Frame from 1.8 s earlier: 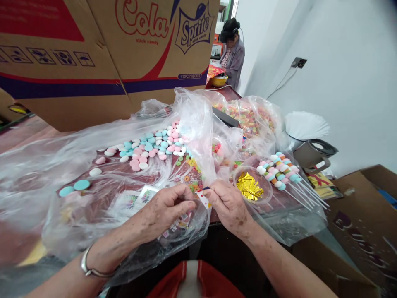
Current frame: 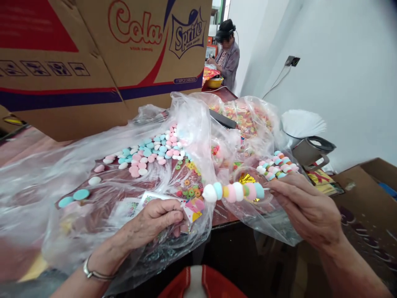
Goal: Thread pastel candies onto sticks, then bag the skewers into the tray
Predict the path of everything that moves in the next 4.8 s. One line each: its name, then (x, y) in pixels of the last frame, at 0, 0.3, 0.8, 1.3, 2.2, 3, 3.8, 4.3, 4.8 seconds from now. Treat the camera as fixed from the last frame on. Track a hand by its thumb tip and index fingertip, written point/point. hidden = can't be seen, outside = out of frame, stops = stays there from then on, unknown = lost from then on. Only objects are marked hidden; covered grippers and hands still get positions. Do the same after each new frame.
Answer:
clear printed candy bag: (181, 217) (177, 219) (164, 249) (182, 250) (171, 258) (171, 264) (181, 246) (179, 253) (173, 261)
pastel candy skewer with blue end: (234, 192) (219, 199) (209, 217) (209, 225) (194, 231) (182, 249) (180, 251) (177, 256) (172, 263)
left hand: (185, 215)/(184, 228) (183, 218)/(180, 231) (195, 238)/(191, 238) (205, 258)/(205, 249) (204, 247)/(206, 218) (200, 279)/(201, 253) (195, 204)/(193, 224) (192, 218)/(189, 229) (197, 233)/(201, 249)
right hand: (276, 193)/(264, 188) (262, 194)/(250, 192) (244, 202)/(235, 204) (243, 200)/(235, 203) (223, 213)/(229, 222) (213, 226)/(217, 231) (198, 214)/(199, 182) (195, 221)/(194, 210) (201, 217)/(198, 227)

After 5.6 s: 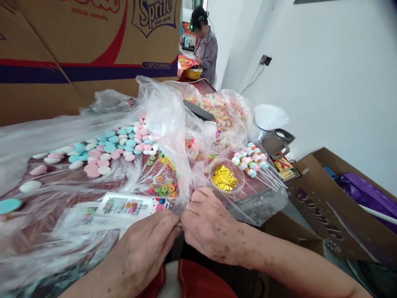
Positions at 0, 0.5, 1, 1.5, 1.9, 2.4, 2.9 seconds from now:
clear printed candy bag: (152, 245) (162, 232) (157, 236) (151, 240) (151, 239) (161, 238) (155, 235)
pastel candy skewer with blue end: (151, 248) (160, 236) (155, 239) (150, 243) (150, 242) (160, 241) (154, 238)
gold twist tie: hidden hidden hidden hidden (214, 166) (190, 186) (164, 201)
left hand: (178, 230)/(179, 235) (176, 217)/(167, 232) (173, 216)/(163, 228) (170, 216)/(161, 226) (169, 217)/(161, 226) (178, 212)/(171, 222) (172, 203)/(165, 208)
right hand: (181, 224)/(188, 230) (220, 171)/(217, 174) (224, 175)/(219, 175) (226, 170)/(217, 167) (222, 167)/(214, 168) (196, 187)/(191, 190) (176, 205)/(176, 213)

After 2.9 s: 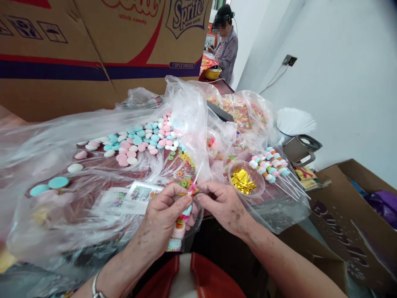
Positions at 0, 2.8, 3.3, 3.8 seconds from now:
clear printed candy bag: (180, 223) outside hidden hidden
pastel candy skewer with blue end: (179, 226) outside hidden hidden
clear printed candy bag: (152, 195) (152, 195) (152, 195) (165, 205)
left hand: (197, 196)/(189, 200) outside outside (167, 204)/(161, 203)

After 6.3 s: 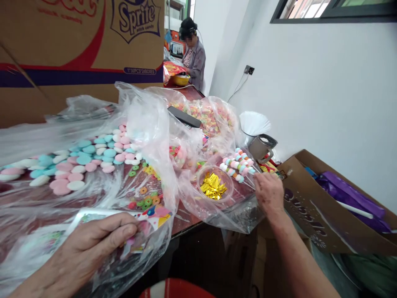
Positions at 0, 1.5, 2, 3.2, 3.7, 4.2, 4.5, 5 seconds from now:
clear printed candy bag: (133, 233) (116, 259) outside outside outside outside outside outside
pastel candy skewer with pink end: (239, 168) (167, 225) (153, 257) (152, 266) (152, 268) (147, 268) (136, 296) outside
left hand: (138, 222)/(134, 242) (139, 247)/(131, 264) (156, 281)/(147, 279) outside outside/(131, 297) outside outside/(157, 288) outside
right hand: (257, 177)/(255, 181) (205, 206)/(195, 206) (191, 224)/(186, 228) (192, 234)/(195, 244) (193, 239)/(199, 254) (190, 235)/(195, 247) (175, 261)/(180, 268) (178, 248)/(184, 250)

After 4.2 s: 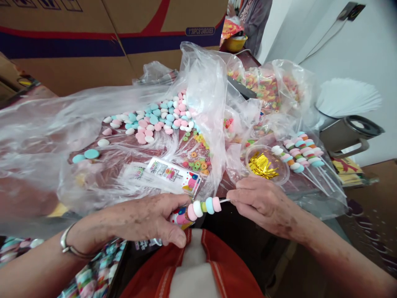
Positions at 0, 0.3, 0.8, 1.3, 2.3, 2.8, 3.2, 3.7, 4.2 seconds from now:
clear printed candy bag: (160, 230) (174, 233) (181, 231) (179, 223) (186, 217) (175, 230) (169, 227) (167, 232) (189, 201)
pastel candy skewer with pink end: (197, 209) (188, 224) (187, 227) (185, 220) (185, 220) (174, 233) (168, 229) (166, 233) hidden
left hand: (193, 247)/(189, 226) (210, 248)/(202, 225) (200, 258)/(191, 241) (192, 251)/(189, 231) (201, 178)/(199, 203) (198, 202)/(199, 209) (194, 205)/(194, 223) (201, 211)/(188, 226) (199, 201)/(198, 207)
right hand: (235, 199)/(237, 210) (218, 214)/(221, 221) (222, 205)/(226, 208) (221, 203)/(223, 205) (192, 198)/(195, 192) (197, 202)/(192, 188) (204, 193)/(200, 203) (203, 209)/(195, 202) (252, 158)/(244, 168)

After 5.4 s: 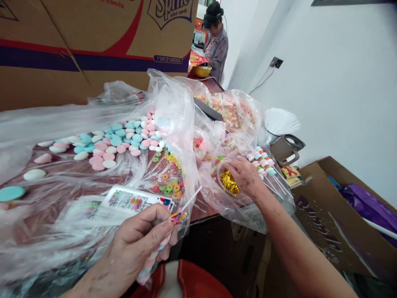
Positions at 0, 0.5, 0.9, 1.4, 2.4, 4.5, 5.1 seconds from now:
clear printed candy bag: (158, 248) (170, 247) (166, 246) (164, 241) (148, 282) hidden hidden
pastel candy skewer with pink end: (156, 252) (170, 251) (165, 250) (163, 244) (149, 284) hidden hidden
gold twist tie: (226, 169) (201, 188) (184, 203) (178, 204) hidden hidden hidden
left hand: (178, 222)/(171, 236) (187, 212)/(180, 223) (182, 208)/(177, 216) (179, 204)/(172, 211) (181, 269)/(185, 260) unknown
right hand: (228, 165)/(224, 169) (207, 185)/(207, 185) (192, 204)/(187, 209) (192, 211)/(181, 213) (182, 260)/(185, 252) (167, 225)/(168, 235) (174, 223)/(173, 230)

